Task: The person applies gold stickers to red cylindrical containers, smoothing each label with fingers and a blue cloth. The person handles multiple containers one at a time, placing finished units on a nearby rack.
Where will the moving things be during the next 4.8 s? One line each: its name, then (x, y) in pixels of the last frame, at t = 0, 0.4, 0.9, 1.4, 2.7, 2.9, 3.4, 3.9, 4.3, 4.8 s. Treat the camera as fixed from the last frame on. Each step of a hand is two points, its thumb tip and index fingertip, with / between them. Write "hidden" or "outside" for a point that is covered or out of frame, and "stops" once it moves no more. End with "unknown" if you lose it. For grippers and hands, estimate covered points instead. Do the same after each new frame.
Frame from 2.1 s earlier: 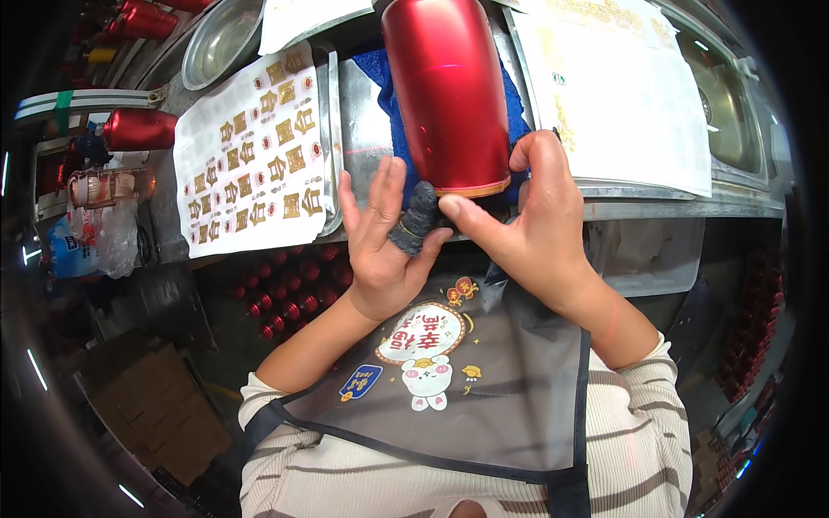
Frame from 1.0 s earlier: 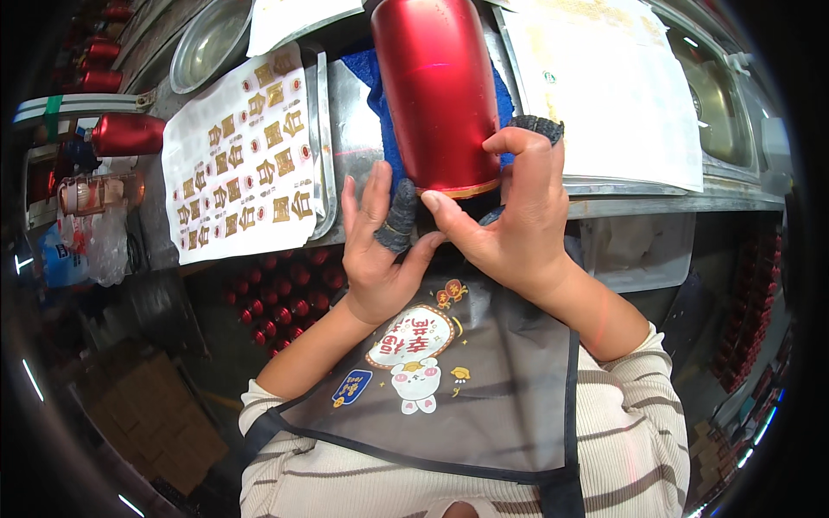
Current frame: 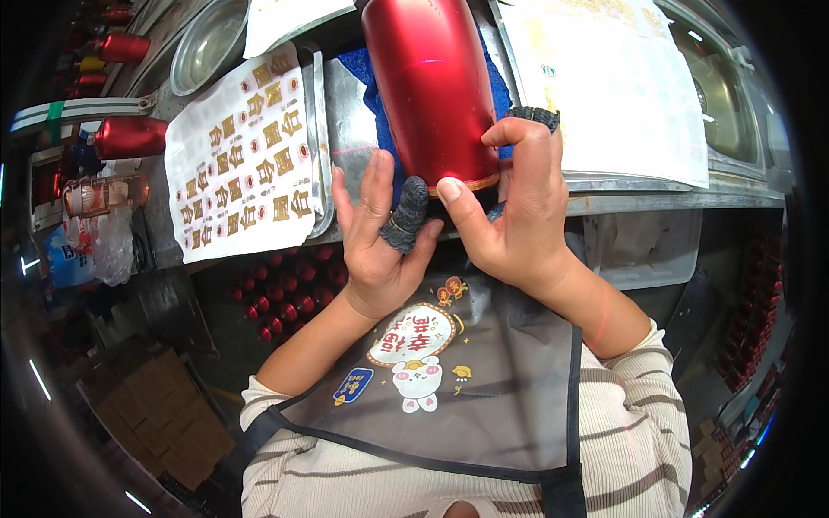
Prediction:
red metallic bottle: (433, 91) (428, 89) (425, 88) (429, 87) (429, 80) (444, 79) (431, 97) (434, 108) (440, 103) (437, 109)
dark blue scraper card: hidden (487, 255) (495, 253) (503, 251) hidden hidden (624, 69) (615, 19) (628, 29) (655, 41)
gold square-seal decal: hidden hidden hidden hidden hidden hidden hidden outside outside (635, 9)
left hand: (430, 224)/(423, 189) (428, 228)/(420, 187) (419, 228)/(419, 195) (430, 218)/(457, 187) (407, 193)/(362, 120) (420, 199)/(364, 120) (468, 196)/(374, 79) (471, 207)/(379, 92) (472, 201)/(379, 83) (465, 203)/(383, 96)
right hand: (447, 181)/(490, 130) (467, 181)/(489, 136) (453, 181)/(484, 129) (502, 167)/(491, 136) (440, 229)/(433, 218) (470, 234)/(452, 217) (607, 14)/(608, 10) outside outside (639, 13)/(644, 11)

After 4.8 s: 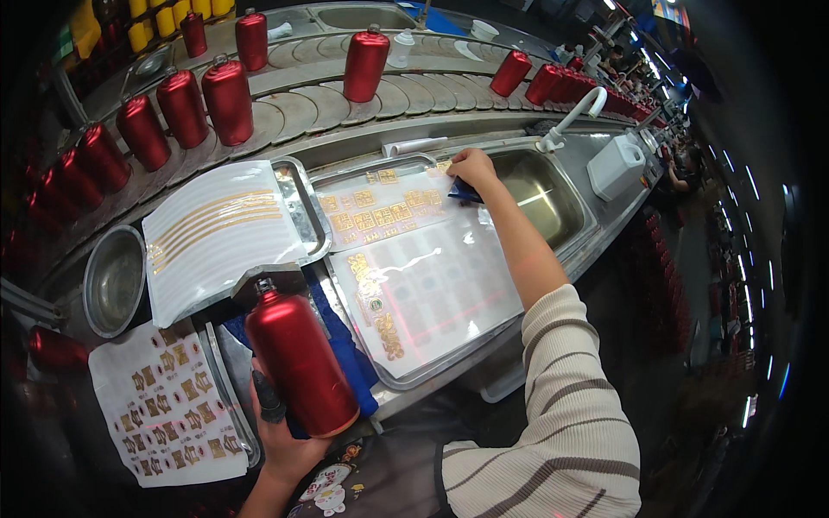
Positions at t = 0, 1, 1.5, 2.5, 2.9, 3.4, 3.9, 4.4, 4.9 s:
red metallic bottle: (301, 363) (306, 341) (302, 351) (308, 353) (308, 352) (307, 353) (304, 357) (307, 355) (311, 351)
dark blue scraper card: (464, 192) (408, 352) (378, 376) (371, 399) stops
gold square-seal decal: (443, 170) (343, 392) (301, 371) (303, 353) stops
left hand: (341, 418)/(263, 365) (348, 412)/(282, 356) (333, 415)/(245, 354) (298, 368)/(278, 351) (305, 375)/(275, 348) (305, 378)/(268, 336) (296, 371)/(268, 335) (301, 369)/(278, 345) (304, 376)/(282, 355)
right hand: (447, 173)/(451, 166) (375, 361)/(364, 357) (302, 341)/(299, 336) (311, 363)/(330, 319) (311, 368)/(332, 320) (313, 372)/(331, 320) (308, 358)/(322, 310) (313, 362)/(326, 311) (314, 368)/(332, 310)

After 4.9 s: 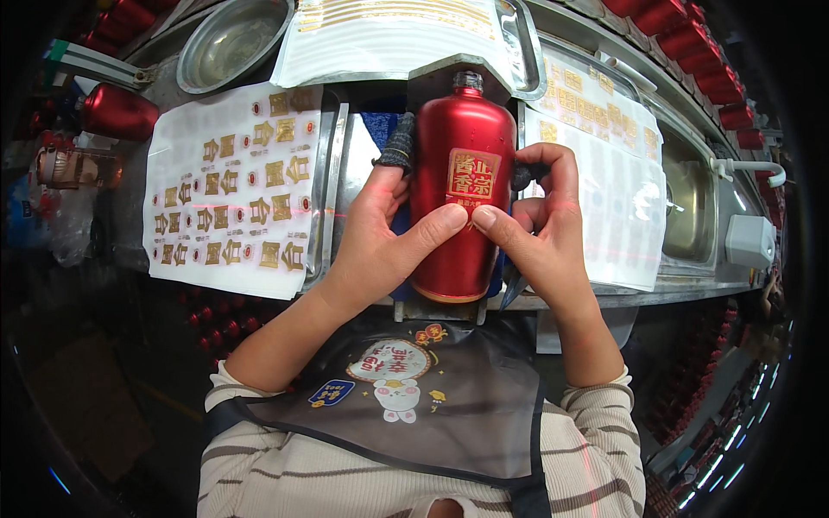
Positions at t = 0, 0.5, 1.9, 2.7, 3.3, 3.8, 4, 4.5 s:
dark blue scraper card: (514, 285) (556, 227) (563, 136) (552, 213) (547, 280) (570, 267) (568, 258) (578, 263)
left hand: (462, 211)/(435, 175) (470, 194)/(449, 161) (416, 194)/(435, 187) (447, 290)/(418, 173) (406, 266)/(368, 171) (216, 128)/(188, 113) (222, 124)/(199, 116) (196, 110)/(192, 108)
right hand: (476, 209)/(521, 159) (572, 145)/(549, 146) (545, 179)/(552, 158) (562, 181)/(557, 175) (531, 220)/(546, 169) (567, 201)/(570, 170) (564, 196)/(567, 168) (577, 199)/(584, 165)

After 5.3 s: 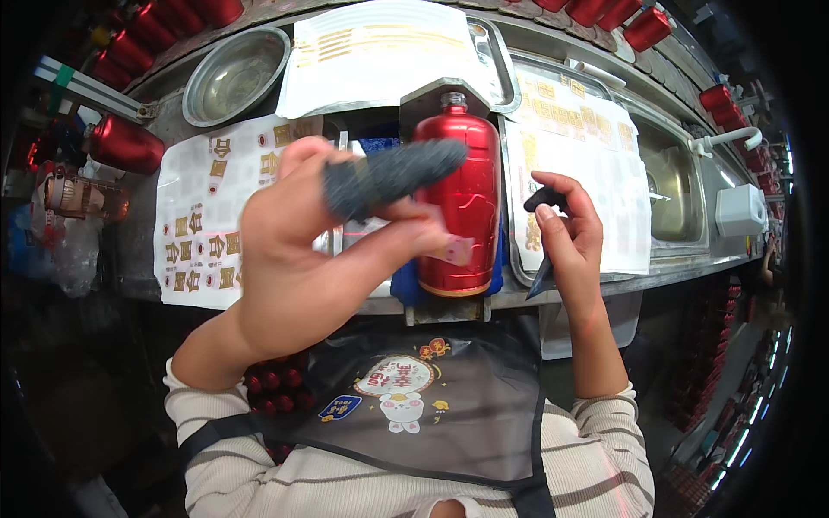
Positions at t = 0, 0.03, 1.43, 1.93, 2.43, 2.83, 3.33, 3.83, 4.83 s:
dark blue scraper card: (543, 276) (541, 276) (515, 236) (510, 237) (508, 255) (507, 249) (509, 240) (510, 237) (500, 226)
gold two-character decal with emblem: (448, 249) (456, 251) (464, 191) stops
left hand: (407, 239)/(413, 204) (435, 222)/(438, 190) (457, 227)/(432, 196) (459, 233)/(434, 202) (458, 237)/(429, 204) (461, 238)/(431, 197) (462, 238)/(432, 184) (459, 239)/(428, 182) (456, 141)/(433, 133)
right hand: (540, 212)/(537, 180) (540, 210)/(536, 176) (473, 218)/(470, 136) (472, 219)/(468, 137) (476, 223)/(471, 140) (469, 224)/(470, 140) (467, 227)/(460, 146) (467, 222)/(463, 144) (467, 148)/(480, 122)

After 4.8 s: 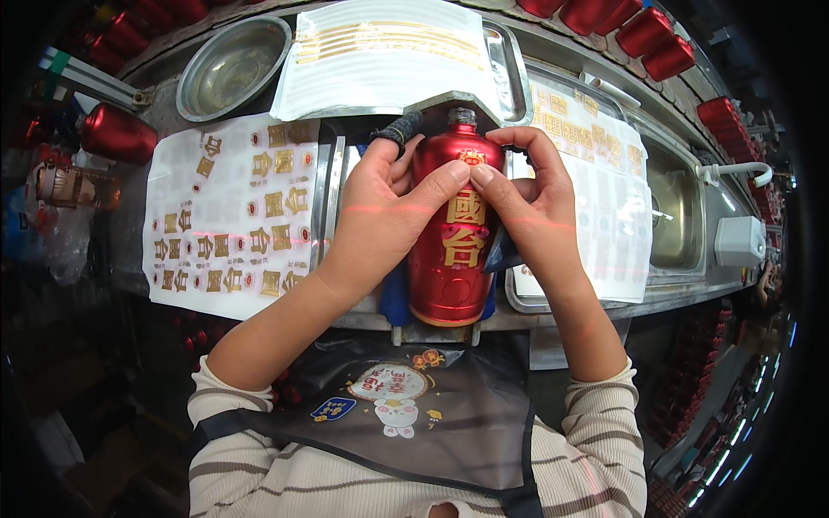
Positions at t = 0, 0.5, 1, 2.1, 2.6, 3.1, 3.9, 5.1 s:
dark blue scraper card: (501, 251) (508, 244) (520, 293) (510, 279) (515, 271) (559, 227) (541, 138) (517, 249)
left hand: (465, 162)/(440, 147) (461, 154)/(446, 138) (449, 219)/(419, 185) (454, 253)/(421, 209) (457, 255)/(424, 189) (468, 258)/(430, 203) (472, 266)/(434, 219) (473, 156)/(448, 142)
right hand: (476, 169)/(490, 140) (478, 158)/(490, 136) (497, 216)/(510, 165) (473, 249)/(487, 175) (467, 246)/(479, 167) (554, 175)/(539, 154) (516, 158)/(528, 125) (497, 173)/(510, 177)

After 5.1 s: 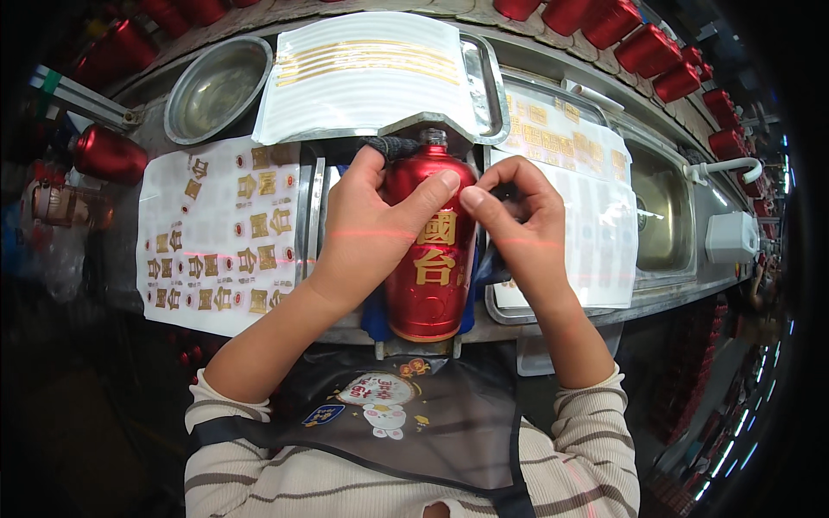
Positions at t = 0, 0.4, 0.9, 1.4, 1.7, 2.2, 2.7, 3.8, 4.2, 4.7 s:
dark blue scraper card: (491, 265) (483, 250) (480, 250) (478, 251) (491, 257) (500, 279) (508, 272) (492, 274) (514, 273) (483, 194)
gold two-character decal with emblem: (438, 233) (437, 237) (439, 234) (437, 234) (440, 235) (436, 219) (443, 208) (440, 221) (437, 215) (442, 221)
left hand: (445, 176)/(423, 161) (432, 178)/(423, 158) (441, 170)/(434, 160) (431, 174)/(427, 157) (436, 247)/(402, 217) (421, 276)/(416, 236) (445, 300)/(409, 278) (429, 238)/(398, 215) (421, 299)/(409, 271) (380, 190)/(380, 201)
right hand: (469, 192)/(483, 195) (452, 178)/(480, 180) (460, 174)/(473, 164) (449, 177)/(468, 165) (482, 180)/(476, 166) (481, 209)/(476, 173) (517, 224)/(499, 207) (486, 270)/(508, 245) (506, 271)/(536, 238) (461, 192)/(438, 178)

